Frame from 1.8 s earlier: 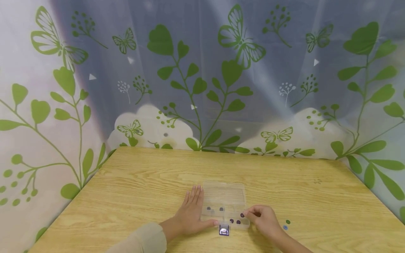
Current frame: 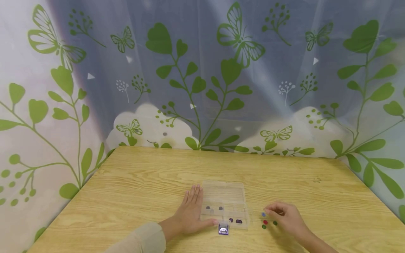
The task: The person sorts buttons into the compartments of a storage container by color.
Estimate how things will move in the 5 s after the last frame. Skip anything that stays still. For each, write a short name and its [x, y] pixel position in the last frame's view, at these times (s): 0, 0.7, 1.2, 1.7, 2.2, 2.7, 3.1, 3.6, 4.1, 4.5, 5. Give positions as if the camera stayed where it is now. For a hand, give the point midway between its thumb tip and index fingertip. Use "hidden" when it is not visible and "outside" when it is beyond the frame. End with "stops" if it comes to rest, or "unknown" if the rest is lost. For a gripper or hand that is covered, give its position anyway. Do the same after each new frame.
red button: [265, 222] [265, 222] [265, 222] [265, 221] [265, 222] [264, 222] [264, 218] [260, 213] [256, 211] [253, 210] [248, 208]
right hand: [261, 207] [262, 214] [261, 217] [260, 217] [261, 217] [261, 217] [262, 213] [258, 209] [255, 208] [253, 206] [248, 204]

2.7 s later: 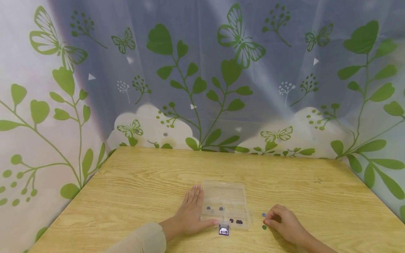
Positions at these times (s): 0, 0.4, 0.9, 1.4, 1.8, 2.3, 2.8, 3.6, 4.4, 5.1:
red button: [265, 222] [264, 219] [260, 214] [256, 212] [253, 211] [248, 208] [243, 205] [234, 203] [231, 204] [232, 211]
right hand: [261, 218] [262, 214] [259, 210] [256, 208] [253, 207] [248, 204] [243, 201] [234, 199] stops

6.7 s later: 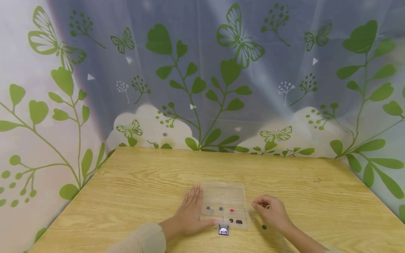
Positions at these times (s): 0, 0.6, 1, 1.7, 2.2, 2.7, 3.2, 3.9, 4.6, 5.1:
right hand: [250, 201] [257, 203] [260, 204] [266, 204] stops

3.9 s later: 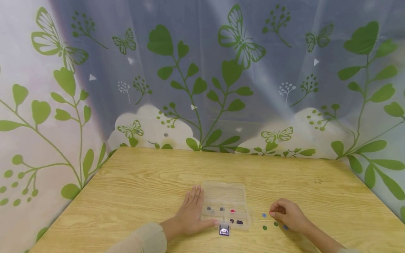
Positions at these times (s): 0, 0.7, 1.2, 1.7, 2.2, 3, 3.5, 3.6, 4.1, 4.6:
red button: [271, 213] [271, 213] [271, 212] [271, 210] [270, 209] [266, 207] [261, 205] [260, 205] [256, 203] [251, 203]
right hand: [266, 209] [267, 208] [268, 207] [269, 206] [269, 205] [263, 204] [259, 202] [258, 201] [255, 200] [251, 199]

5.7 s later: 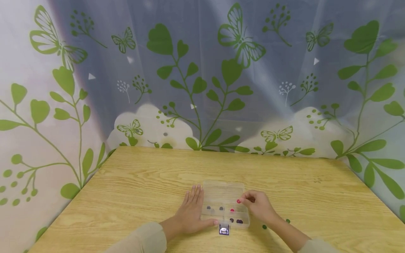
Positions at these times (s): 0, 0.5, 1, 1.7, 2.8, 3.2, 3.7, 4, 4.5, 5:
red button: [239, 201] [234, 204] [230, 205] hidden [230, 211] stops
right hand: [239, 197] [234, 199] [231, 200] [231, 202] [242, 199] [244, 199] [249, 201] [252, 203] [258, 205] [264, 209]

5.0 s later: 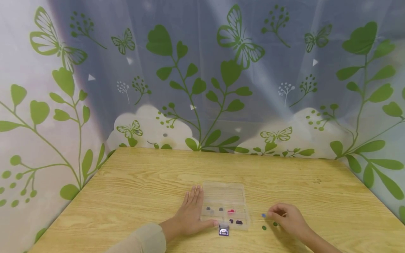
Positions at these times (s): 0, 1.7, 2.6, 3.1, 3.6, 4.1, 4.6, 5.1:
right hand: [264, 210] [279, 217] [279, 220] [280, 221] [280, 222] [280, 221] [282, 217] [280, 216]

